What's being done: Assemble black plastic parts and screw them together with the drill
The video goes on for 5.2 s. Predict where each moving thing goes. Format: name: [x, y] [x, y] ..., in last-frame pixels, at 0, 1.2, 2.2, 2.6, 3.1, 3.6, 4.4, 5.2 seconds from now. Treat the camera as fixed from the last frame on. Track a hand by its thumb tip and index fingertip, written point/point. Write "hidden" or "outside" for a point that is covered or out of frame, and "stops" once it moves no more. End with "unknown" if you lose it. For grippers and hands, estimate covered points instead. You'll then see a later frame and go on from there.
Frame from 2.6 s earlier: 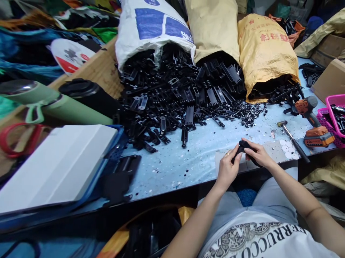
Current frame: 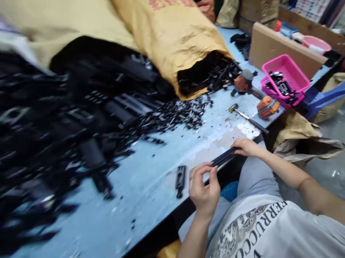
short black ball-end link: [181, 181] [181, 181] [181, 181] [181, 181] [181, 181] [181, 181] [181, 181] [188, 172]
black ribbed plastic plate: [224, 157] [219, 161] [218, 155] [206, 162] [208, 165] [209, 165] [216, 160] [214, 161]
thin black strip: hidden [218, 159] [232, 176] [211, 173] [205, 164] [207, 164] [216, 158] [213, 160]
left hand: [214, 169]/[214, 173] [205, 168]/[203, 168] [222, 177]/[218, 185] [203, 173]/[202, 175] [207, 168]/[206, 164] [202, 166]/[205, 164] [204, 163]/[205, 163] [193, 171]/[185, 165]
right hand: [232, 154]/[230, 151] [232, 155]/[229, 152] [232, 153]/[230, 148] [213, 178]/[207, 173] [209, 165]/[208, 164] [209, 166]/[208, 165] [226, 149]/[228, 145] [222, 160]/[218, 148]

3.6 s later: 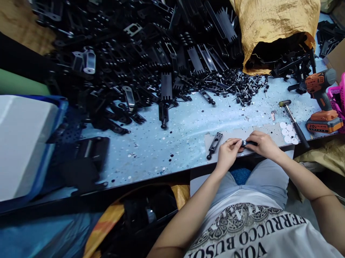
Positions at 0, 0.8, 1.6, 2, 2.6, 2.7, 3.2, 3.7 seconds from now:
short black ball-end link: [215, 145] [215, 145] [226, 141] [234, 138] [233, 139] [233, 136] hidden hidden
black ribbed plastic plate: [247, 145] [254, 144] [251, 144] [244, 141] [240, 139] [240, 138] [236, 142] [235, 141]
thin black strip: [245, 143] [254, 142] [252, 142] hidden hidden hidden hidden hidden
left hand: [242, 142]/[242, 141] [245, 141]/[242, 140] [233, 142]/[228, 133] [232, 144]/[233, 132] [232, 142]/[232, 129] [231, 141]/[233, 129] [229, 144]/[240, 137] [229, 144]/[234, 135]
right hand: [246, 145]/[245, 144] [267, 140]/[269, 136] [259, 147]/[261, 134] [242, 138]/[238, 127] [241, 143]/[236, 126] [237, 145]/[232, 128] [267, 71]/[271, 71] [271, 81]/[275, 84]

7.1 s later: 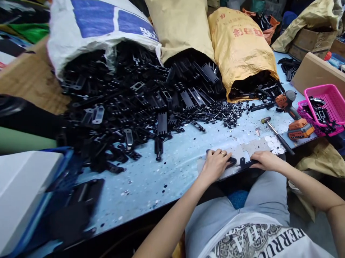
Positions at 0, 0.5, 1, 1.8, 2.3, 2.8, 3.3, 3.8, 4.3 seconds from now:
long black plastic arm: [248, 164] [241, 165] [244, 161] [249, 160] [249, 160] [249, 160] [250, 160] [253, 155] [252, 157]
left hand: [230, 162]/[231, 156] [240, 169]/[235, 156] [240, 158]/[237, 148] [216, 138]/[216, 137] [203, 165]/[204, 162] [211, 168]/[213, 161] [209, 167]/[209, 158] [219, 171]/[215, 177] [220, 170]/[216, 176]
right hand: [250, 168]/[253, 163] [243, 167]/[246, 162] [244, 164]/[247, 158] [244, 126]/[244, 126] [240, 154]/[240, 155] [239, 154]/[238, 153] [236, 161]/[232, 155] [209, 169]/[201, 161] [208, 169]/[203, 162]

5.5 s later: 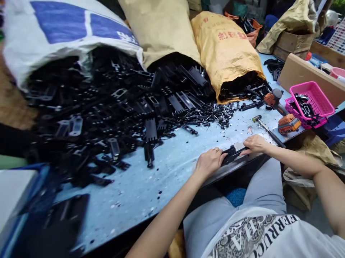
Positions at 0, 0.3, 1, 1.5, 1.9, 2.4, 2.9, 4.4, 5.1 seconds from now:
black ribbed plastic plate: [226, 154] [223, 166] [241, 213] [202, 139] [198, 140] stops
long black plastic arm: [238, 153] [237, 166] hidden hidden hidden hidden hidden hidden hidden
black ribbed plastic plate: hidden hidden hidden hidden hidden [223, 124] [269, 110] hidden hidden
short black ball-end link: hidden hidden hidden hidden hidden hidden [206, 156] [207, 165] [203, 168]
black ribbed plastic plate: hidden hidden hidden hidden hidden hidden hidden [197, 81] [185, 76]
left hand: [224, 154]/[221, 154] [220, 158]/[215, 164] unknown
right hand: [240, 156]/[248, 147] [239, 169]/[246, 157] [225, 195]/[214, 186] [207, 100]/[206, 93] [209, 97]/[214, 102] [223, 134]/[223, 130] [274, 118]/[270, 118] [195, 110]/[195, 104] [198, 87]/[198, 83]

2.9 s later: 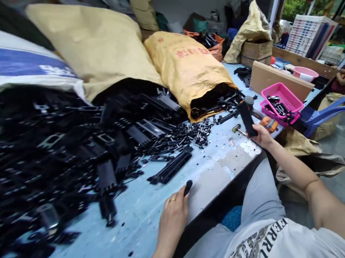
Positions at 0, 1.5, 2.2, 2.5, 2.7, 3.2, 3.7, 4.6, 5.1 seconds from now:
black ribbed plastic plate: [247, 119] hidden hidden [189, 147] stops
short black ball-end link: [188, 188] [190, 199] [186, 204] [187, 202] [187, 201] [182, 202] [186, 198] [189, 191] hidden
black ribbed plastic plate: hidden [160, 107] [144, 106] [181, 142] [210, 184] [196, 197] [190, 191] [192, 191] [211, 187]
long black plastic arm: hidden hidden hidden hidden hidden hidden [216, 126] [216, 126] [225, 120]
left hand: [187, 198]/[185, 188] [189, 207]/[189, 198] [185, 215]/[187, 203] [187, 210]/[187, 199] [189, 206]/[188, 197] [187, 203]/[185, 191] [188, 204]/[185, 188] [192, 200]/[187, 186] [207, 193]/[214, 180]
right hand: [250, 127]/[247, 128] [164, 139]/[163, 132] [164, 112]/[163, 108] [202, 142]/[198, 137] [224, 170]/[220, 169] [194, 184]/[188, 177] [199, 192]/[189, 182] [199, 196]/[190, 182] [223, 116]/[224, 118]

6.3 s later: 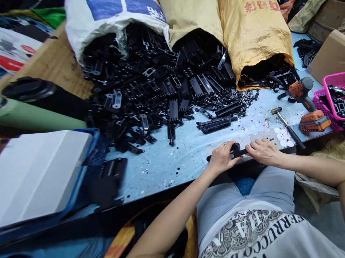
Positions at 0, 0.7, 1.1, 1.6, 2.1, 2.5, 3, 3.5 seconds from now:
short black ball-end link: hidden hidden [226, 161] [226, 161] [226, 161] [226, 161] [229, 170] [228, 164]
black ribbed plastic plate: [229, 150] [227, 152] [228, 150] [228, 150] [228, 150] [231, 152] [222, 158] [226, 153]
long black plastic arm: [243, 152] [247, 150] [249, 149] [255, 147] [255, 147] [251, 149] [262, 143] [261, 149]
left hand: [241, 157]/[236, 144] [245, 155]/[240, 143] [224, 96]/[222, 93] [210, 124]/[213, 124] [217, 154]/[219, 150] [218, 155]/[220, 146] [231, 165]/[229, 170] [227, 162]/[227, 167]
right hand: [249, 152]/[249, 150] [249, 152]/[252, 147] [248, 141]/[246, 136] [258, 100]/[255, 98] [248, 140]/[244, 140] [247, 144]/[245, 147] [227, 163]/[219, 153] [219, 158]/[214, 152]

